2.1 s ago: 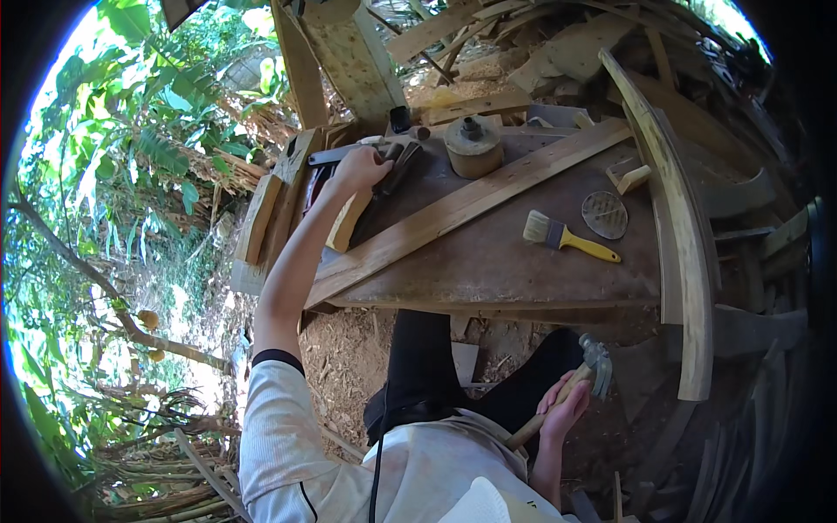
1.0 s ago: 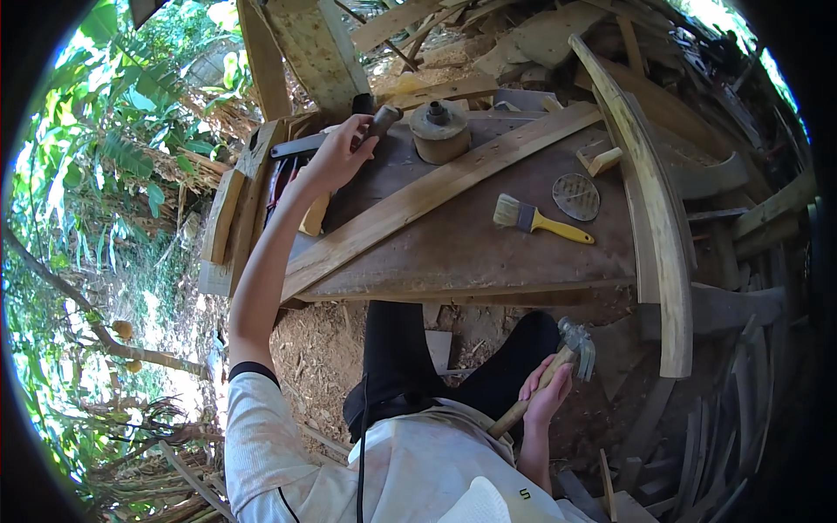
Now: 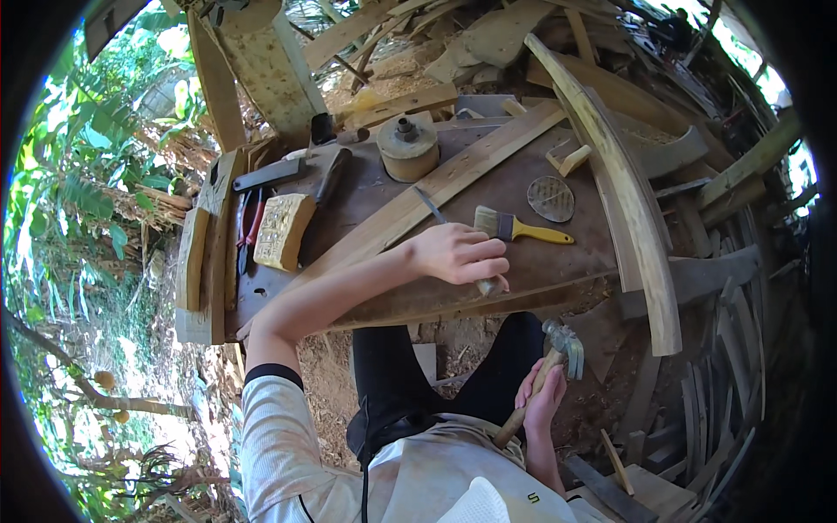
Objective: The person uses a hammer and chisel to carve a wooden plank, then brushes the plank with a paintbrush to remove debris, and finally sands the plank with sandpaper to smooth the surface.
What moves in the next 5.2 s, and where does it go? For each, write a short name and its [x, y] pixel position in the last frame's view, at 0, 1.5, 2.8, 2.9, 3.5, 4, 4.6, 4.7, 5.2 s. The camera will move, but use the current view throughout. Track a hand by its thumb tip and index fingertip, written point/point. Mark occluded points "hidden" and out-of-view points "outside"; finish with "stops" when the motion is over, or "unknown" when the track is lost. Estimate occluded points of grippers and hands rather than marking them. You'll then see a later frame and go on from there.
claw hammer with wooden handle: [549, 366] [529, 376] [512, 390] [514, 395] [505, 374] [513, 386] [511, 392] [501, 372] [501, 373]
left hand: [505, 284]/[492, 264] [489, 272]/[485, 264] [489, 301]/[481, 293] stops
right hand: [560, 365]/[535, 368] [514, 393]/[500, 369] [488, 385]/[490, 392] [488, 387]/[490, 391] [488, 380]/[489, 391] [499, 386]/[488, 392] [499, 384]/[484, 385] [496, 382]/[482, 381] [489, 382]/[486, 389]

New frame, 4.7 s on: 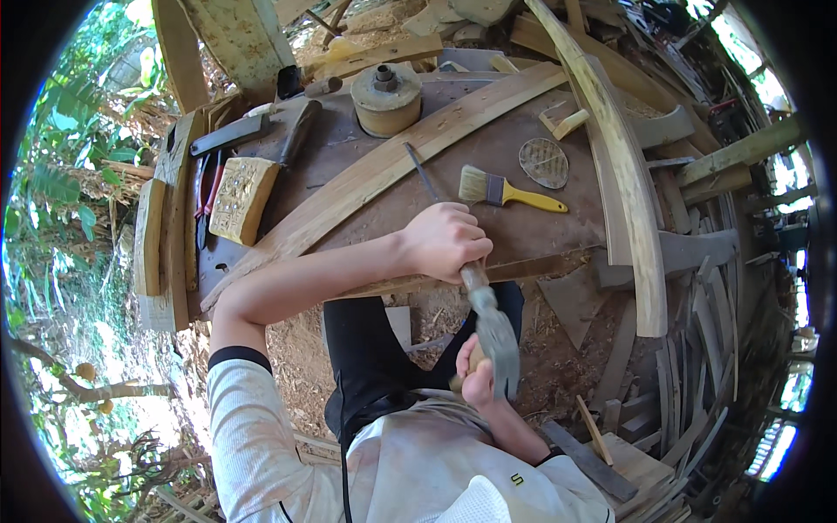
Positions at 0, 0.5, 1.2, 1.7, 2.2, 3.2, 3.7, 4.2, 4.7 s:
claw hammer with wooden handle: [487, 348] [486, 347] [486, 348] [504, 343] [507, 349] [477, 349] [501, 367] [485, 350] [486, 349]
left hand: [472, 274]/[469, 258] [469, 275]/[466, 261] [472, 270]/[470, 254] [482, 236]/[461, 238] [449, 276]/[453, 257] [460, 267]/[459, 249] [466, 278]/[458, 258] [468, 272]/[459, 255] [469, 268]/[459, 252]
right hand: [483, 360]/[465, 356] [474, 358]/[470, 364] [475, 357]/[464, 368] [518, 353]/[479, 349] [510, 364]/[481, 356] [462, 358]/[463, 363] [478, 368]/[473, 377] [470, 354]/[462, 366] [488, 372]/[460, 357]

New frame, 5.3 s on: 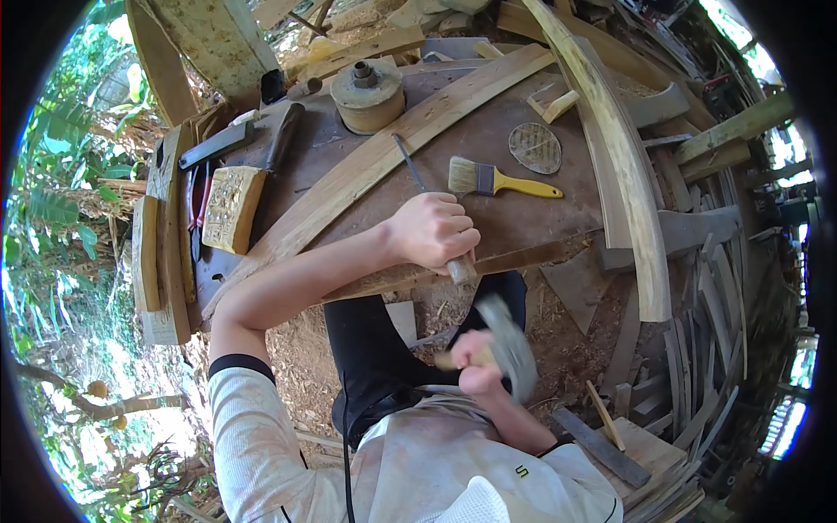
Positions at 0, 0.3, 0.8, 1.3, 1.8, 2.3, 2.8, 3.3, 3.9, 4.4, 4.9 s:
claw hammer with wooden handle: [496, 353] [489, 341] [496, 331] [486, 335] [498, 324] [471, 326] [441, 345] [305, 373] [330, 367] [331, 358] [351, 345]
chisel with wooden handle: [434, 216] [432, 215] [429, 216] [424, 219] [330, 165] [332, 201] [320, 213] [325, 212] [342, 208] [351, 205] [362, 206]
left hand: [468, 259]/[453, 244] [467, 258]/[453, 244] [465, 262]/[450, 247] [461, 265]/[444, 248] [359, 155]/[351, 167] [346, 187]/[351, 203] [333, 199]/[339, 205] [341, 193]/[350, 200] [360, 193]/[362, 194] [374, 196]/[370, 195] [391, 203]/[380, 200]
right hand: [492, 363]/[461, 349] [509, 366]/[467, 353] [520, 344]/[473, 342] [497, 348]/[460, 342] [508, 338]/[472, 332] [476, 332]/[447, 332] [423, 353]/[414, 342] [296, 401]/[304, 359] [318, 374]/[336, 339] [328, 371]/[345, 339] [336, 368]/[356, 333]

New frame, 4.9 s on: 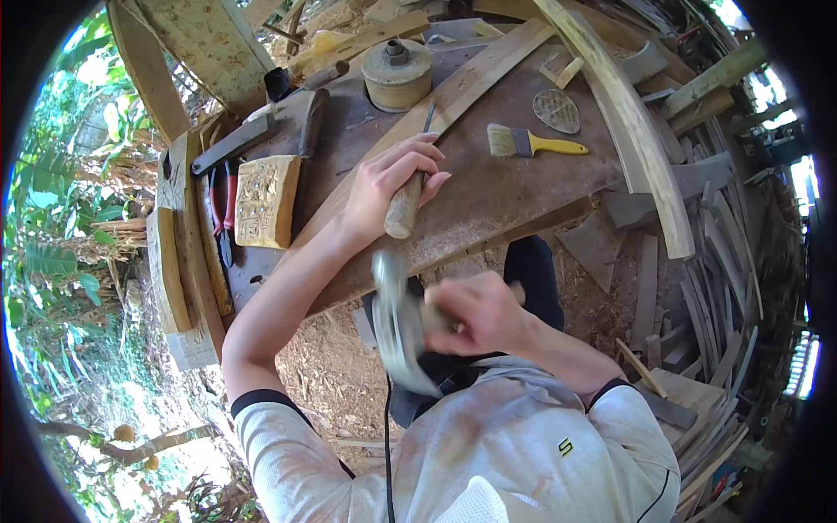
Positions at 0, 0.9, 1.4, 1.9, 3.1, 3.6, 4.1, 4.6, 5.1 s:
claw hammer with wooden handle: [429, 319] [543, 293] [544, 292] [566, 304] [558, 341] [537, 336] [529, 333] [521, 313] [533, 322]
chisel with wooden handle: [412, 179] [470, 182] [474, 186] [474, 187] [470, 188] [468, 190] [470, 187] stops
left hand: [440, 173]/[431, 170] [512, 208]/[476, 187] [514, 204]/[480, 196] [515, 193]/[482, 194] [501, 185]/[477, 197] [506, 196]/[484, 201] [496, 202]/[489, 200] [500, 196]/[487, 197] [497, 179]/[480, 189]
right hand: [416, 346]/[431, 306] [535, 299]/[531, 299] [534, 296]/[527, 297] [560, 313]/[541, 296] [523, 345]/[520, 337] [506, 323]/[508, 330] [492, 338]/[501, 338] [496, 330]/[499, 326] [508, 316]/[507, 317]

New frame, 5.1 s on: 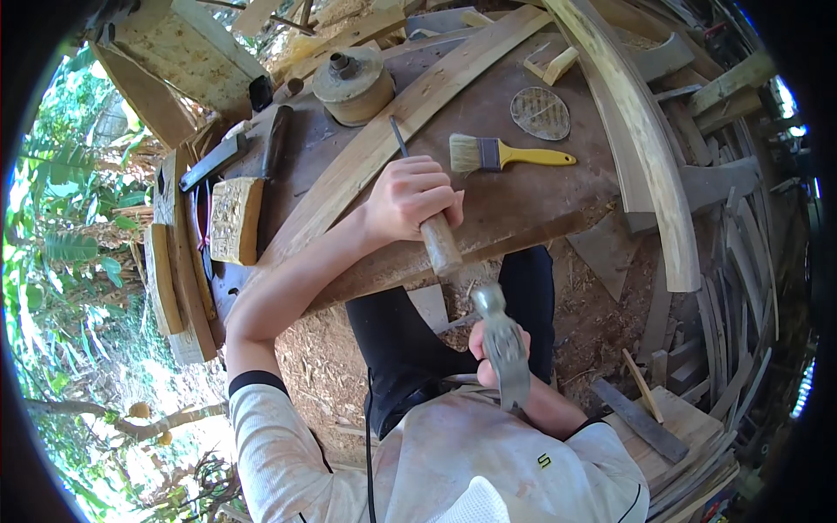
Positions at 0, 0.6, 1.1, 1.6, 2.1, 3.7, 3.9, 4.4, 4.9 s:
claw hammer with wooden handle: [500, 348] [505, 321] [497, 325] [469, 355] [443, 373] [534, 323] [526, 320] stops
chisel with wooden handle: [424, 200] [408, 207] [386, 202] [381, 203] [390, 197] [314, 103] [325, 129] [433, 190] [442, 188]
left hand: [459, 197]/[436, 210] [441, 201]/[416, 208] [421, 190]/[399, 200] [417, 194]/[395, 200] [419, 193]/[400, 197] [336, 89]/[331, 110] [360, 105]/[357, 127] [458, 220]/[450, 207] [471, 212]/[462, 202]
right hand: [470, 341]/[475, 338] [482, 324]/[473, 325] [490, 328]/[470, 328] [447, 367]/[450, 347] [420, 384]/[430, 336] [528, 315]/[513, 321] [528, 318]/[509, 324] [524, 315]/[507, 319] [526, 307]/[504, 308]

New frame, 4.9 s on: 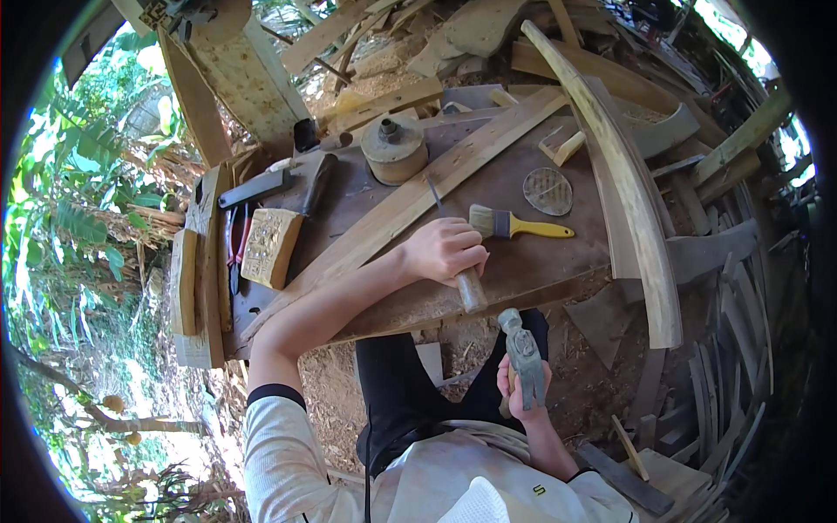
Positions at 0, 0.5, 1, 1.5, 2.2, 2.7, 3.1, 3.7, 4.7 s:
claw hammer with wooden handle: [519, 366] [519, 365] [518, 367] [493, 369] [503, 373] [527, 409] [521, 420] [508, 385] [493, 406]
left hand: [479, 273]/[472, 263] [482, 265]/[471, 260] [481, 271]/[474, 263] [482, 266]/[469, 262] [478, 255]/[469, 249] [483, 251]/[460, 260] [481, 253]/[458, 261] [476, 270]/[467, 263] [475, 269]/[464, 263]
right hand: [520, 360]/[500, 361] [520, 359]/[500, 360] [511, 365]/[497, 362] [470, 392]/[478, 380] [484, 371]/[479, 373] [502, 405]/[498, 402] [492, 406]/[488, 403] [476, 383]/[477, 384] [460, 400]/[469, 388]

